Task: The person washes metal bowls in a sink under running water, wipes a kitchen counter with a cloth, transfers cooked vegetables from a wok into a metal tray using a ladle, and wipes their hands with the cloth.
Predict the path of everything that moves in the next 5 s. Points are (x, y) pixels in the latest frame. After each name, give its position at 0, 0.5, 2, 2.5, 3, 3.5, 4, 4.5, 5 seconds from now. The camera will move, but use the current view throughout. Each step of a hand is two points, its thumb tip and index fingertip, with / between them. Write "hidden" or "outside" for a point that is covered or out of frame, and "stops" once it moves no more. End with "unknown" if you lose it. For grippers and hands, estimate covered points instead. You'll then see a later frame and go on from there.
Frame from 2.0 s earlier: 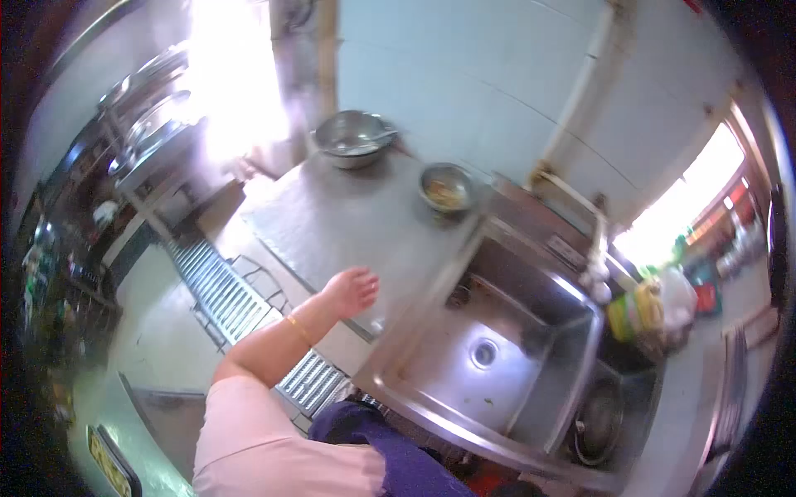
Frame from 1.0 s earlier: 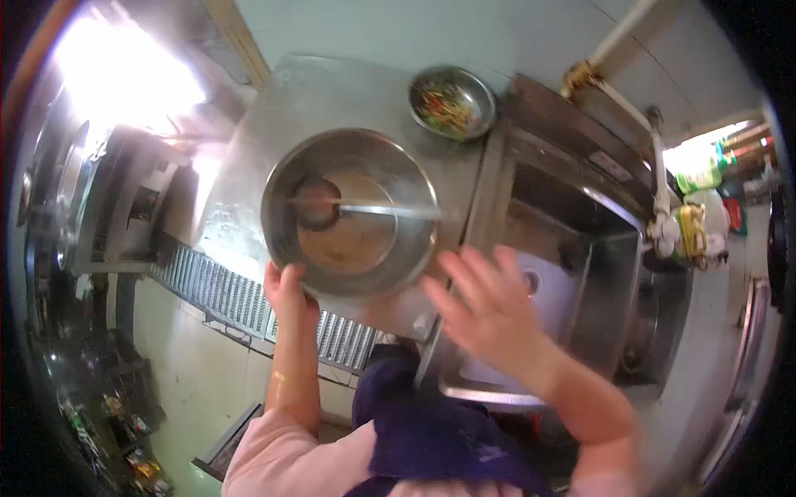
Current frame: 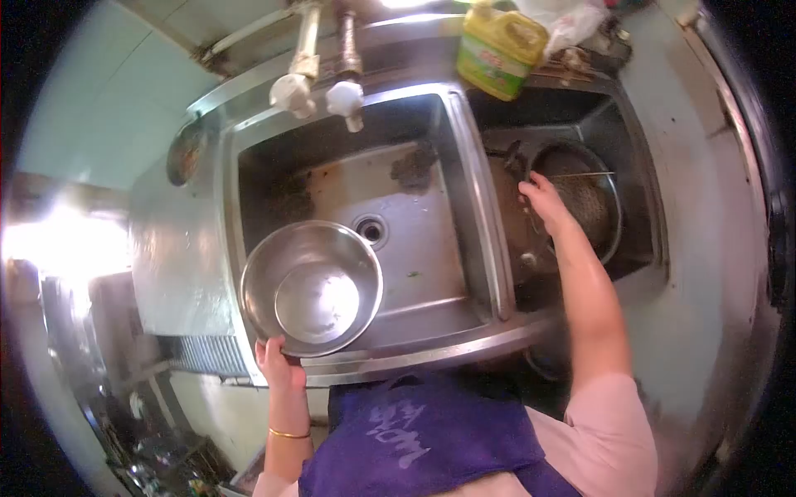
steel mixing bowl: (311, 288) (316, 218) (311, 197) (296, 190) (300, 184) (316, 180) (325, 177) (311, 175) (311, 174)
dark scouring cloth: (413, 169) (413, 169) (343, 220) (343, 232) (329, 235) (348, 227) (354, 226) (350, 234) (347, 243)
white tap with red ring: (292, 93) (289, 98) (341, 71) stops
left hand: (281, 339)/(270, 331) (309, 251)/(303, 244) (310, 212)/(312, 217) (302, 209)/(303, 217) (294, 204)/(293, 213) (301, 205)/(301, 212) (307, 202)/(306, 208) (299, 198)/(299, 203) (304, 195)/(302, 211)
right hand: (523, 183)/(531, 171) (272, 131)/(285, 90) (338, 226)/(329, 222) (317, 231)/(319, 220) (310, 232)/(306, 223) (345, 225)/(346, 218) (343, 224)/(344, 217) (365, 197)/(362, 197) (341, 236)/(328, 231)

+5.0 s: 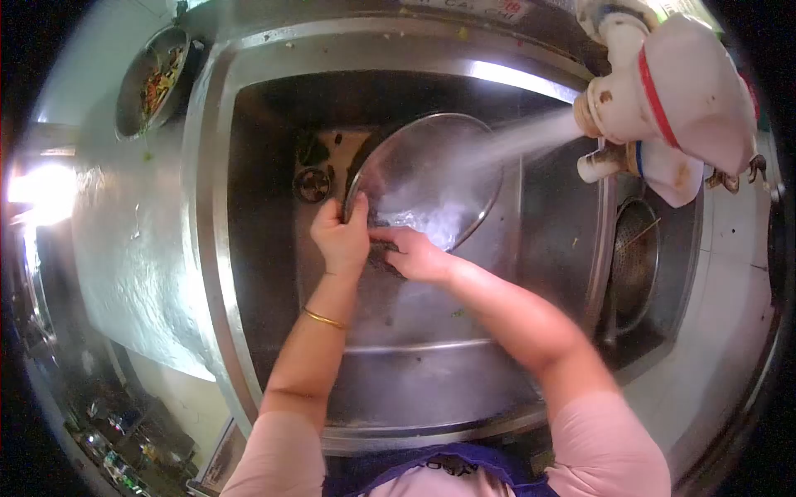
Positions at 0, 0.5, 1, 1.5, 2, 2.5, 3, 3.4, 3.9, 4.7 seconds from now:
steel mixing bowl: (425, 184) (415, 191) (420, 188) (422, 180) (422, 192) (419, 183) (416, 194) (423, 201) (424, 185) (427, 187)
dark scouring cloth: (383, 251) (380, 252) (406, 248) (416, 234) (426, 220) (437, 223) (397, 258) (384, 271) (403, 244) (444, 206)
left hand: (363, 191)/(354, 217) (356, 201)/(352, 221) (358, 202)/(350, 212) (367, 190)/(361, 211) (372, 201)/(362, 224) (367, 225)/(356, 234) (363, 217)/(358, 230) (362, 220)/(360, 231) (372, 209)/(370, 216) (369, 200)/(360, 208)
right hand: (394, 255)/(372, 240) (391, 251)/(368, 237) (414, 259)/(395, 246) (453, 197)/(450, 187) (446, 252)/(421, 215) (447, 244)/(439, 234) (407, 265)/(396, 253) (399, 281)/(381, 257) (418, 264)/(401, 239) (449, 217)/(441, 209)

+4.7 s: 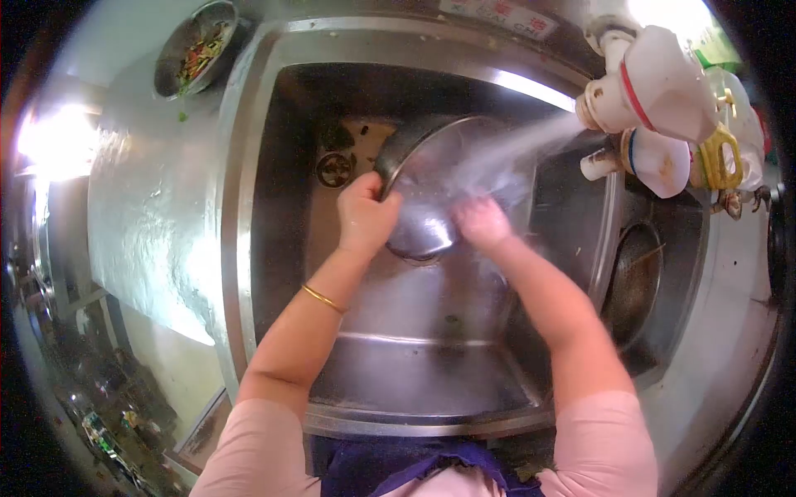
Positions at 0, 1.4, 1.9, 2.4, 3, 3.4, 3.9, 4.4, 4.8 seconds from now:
steel mixing bowl: (448, 184) (464, 210) (450, 201) (449, 204) (448, 202) (458, 203) stops
dark scouring cloth: (460, 209) hidden (394, 255) (432, 239) (506, 210) (415, 271) (438, 261) (444, 252) (463, 233)
left hand: (392, 188)/(383, 195) (409, 223)/(401, 237) (394, 212)/(393, 212) (400, 208)/(389, 214) (399, 225)/(394, 233) (407, 221)/(397, 231) (410, 216)/(400, 224) (410, 206)/(401, 213) (410, 213)/(401, 222)
right hand: (463, 220)/(457, 212) (408, 277)/(401, 247) (403, 278)/(398, 235) (448, 261)/(437, 249) (475, 230)/(470, 219) (425, 271)/(412, 252) (447, 269)/(437, 247) (458, 270)/(445, 238) (466, 240)/(461, 232)

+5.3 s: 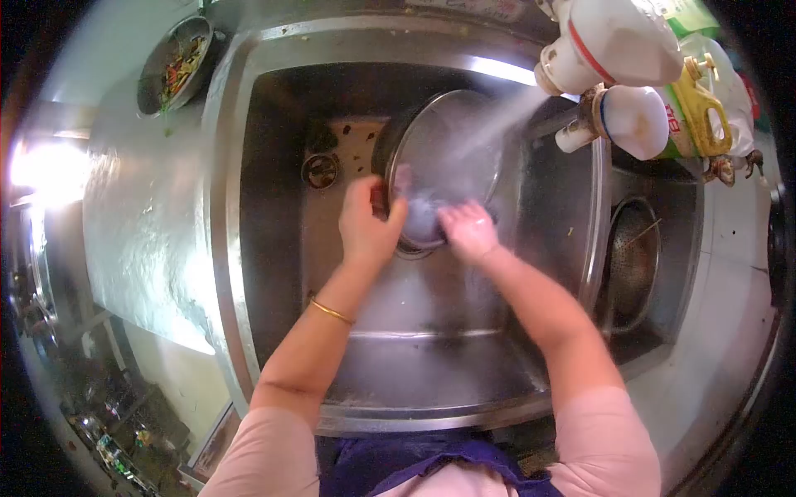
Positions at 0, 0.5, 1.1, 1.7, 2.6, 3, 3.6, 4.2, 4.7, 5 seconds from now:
steel mixing bowl: (442, 168) (422, 179) (445, 200) (412, 177) (458, 189) stops
dark scouring cloth: (445, 216) (484, 207) (443, 251) (512, 224) (452, 305) stops
perforated metal skimmer: (632, 265) (632, 265) (632, 265) (632, 265) (632, 265) (632, 265) (653, 294) (680, 392) (666, 413) (673, 377)
wide steel basin: hidden hidden hidden hidden hidden (631, 263) (631, 263) (627, 265) (691, 289) (692, 271)
left hand: (394, 192)/(382, 193) (376, 196)/(368, 211) (392, 219)/(384, 231) (353, 186)/(352, 200) (442, 131)/(465, 137) (443, 110)/(463, 111) (489, 237)/(499, 235) (615, 313)/(606, 313) (703, 340)/(708, 338) (629, 435)/(654, 424)
right hand: (451, 227)/(443, 211) (456, 218)/(448, 202) (441, 267)/(435, 234) (503, 268)/(511, 255) (441, 143)/(437, 148) (636, 282)/(639, 268) (633, 369)/(628, 363) (620, 479)/(623, 468) (592, 495)/(594, 479) (598, 471)/(602, 453)

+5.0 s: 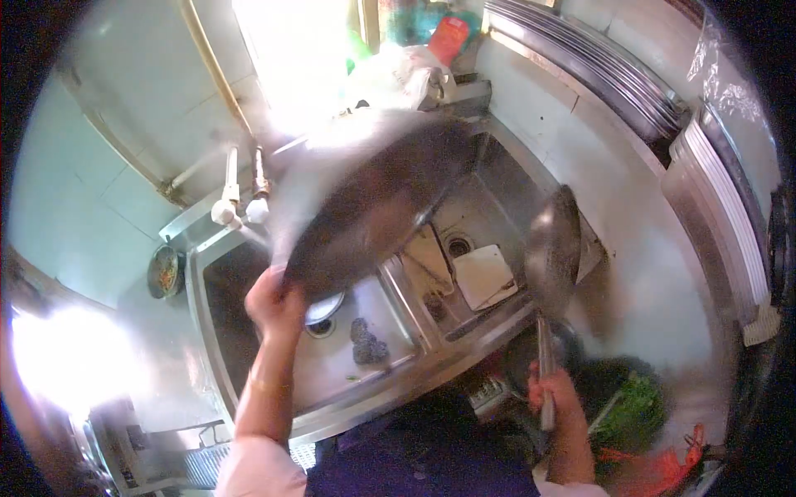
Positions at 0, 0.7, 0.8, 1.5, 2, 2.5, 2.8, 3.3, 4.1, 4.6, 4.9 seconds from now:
perforated metal skimmer: (553, 257) (499, 264) (503, 270) (466, 271) (452, 265) (473, 267) (470, 257) (467, 266) (509, 335) (517, 331) (510, 325)
wide steel basin: (371, 205) (324, 263) (329, 256) (297, 287) (305, 288) (298, 298) (252, 305) (249, 336) (310, 274) (473, 357) (485, 326)
left hand: (297, 286)/(295, 272) (301, 341)/(306, 331) (301, 335)/(305, 324) (253, 343)/(245, 336) (256, 348)/(247, 339) (258, 365)/(250, 361) (229, 373)/(217, 368) (213, 398)/(205, 387) (236, 336)/(230, 327) (431, 348)/(426, 347) (460, 352)/(459, 349)
right hand: (539, 382)/(534, 366) (518, 378)/(509, 364) (516, 383)/(508, 368) (477, 389)/(476, 374) (471, 378)/(466, 365) (491, 348)/(484, 344) (488, 330)/(482, 328) (478, 364)/(475, 353) (434, 454)/(448, 427) (458, 446)/(468, 426) (477, 423)/(482, 407)

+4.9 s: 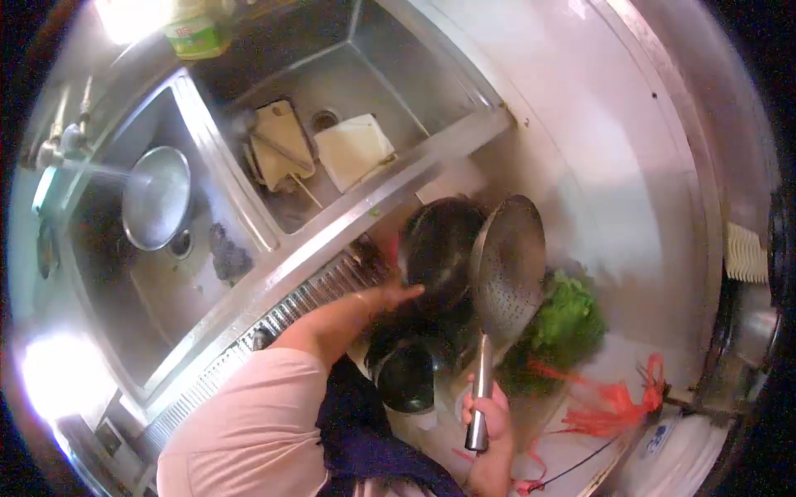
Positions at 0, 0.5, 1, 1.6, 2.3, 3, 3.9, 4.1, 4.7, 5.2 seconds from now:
steel mixing bowl: (155, 198) (155, 198) (155, 198) (155, 198) (155, 204) (65, 280) (43, 351) (38, 337) stops
perforated metal skimmer: (507, 271) (364, 246) hidden hidden hidden hidden hidden hidden hidden hidden
white tap with red ring: (50, 154) (50, 154) (50, 154) (50, 154) (55, 161) (47, 163) (76, 139) (65, 154) stops
left hand: (423, 290)/(417, 283) (314, 359)/(320, 342) (135, 388)/(134, 380) (122, 407)/(121, 399) (159, 245)/(162, 248) (67, 334)/(65, 330) (50, 373)/(54, 369) (44, 353)/(48, 348) (111, 179)/(119, 166) (101, 167)/(106, 153)
right hand: (473, 402)/(473, 378) (432, 466)/(430, 423) unknown

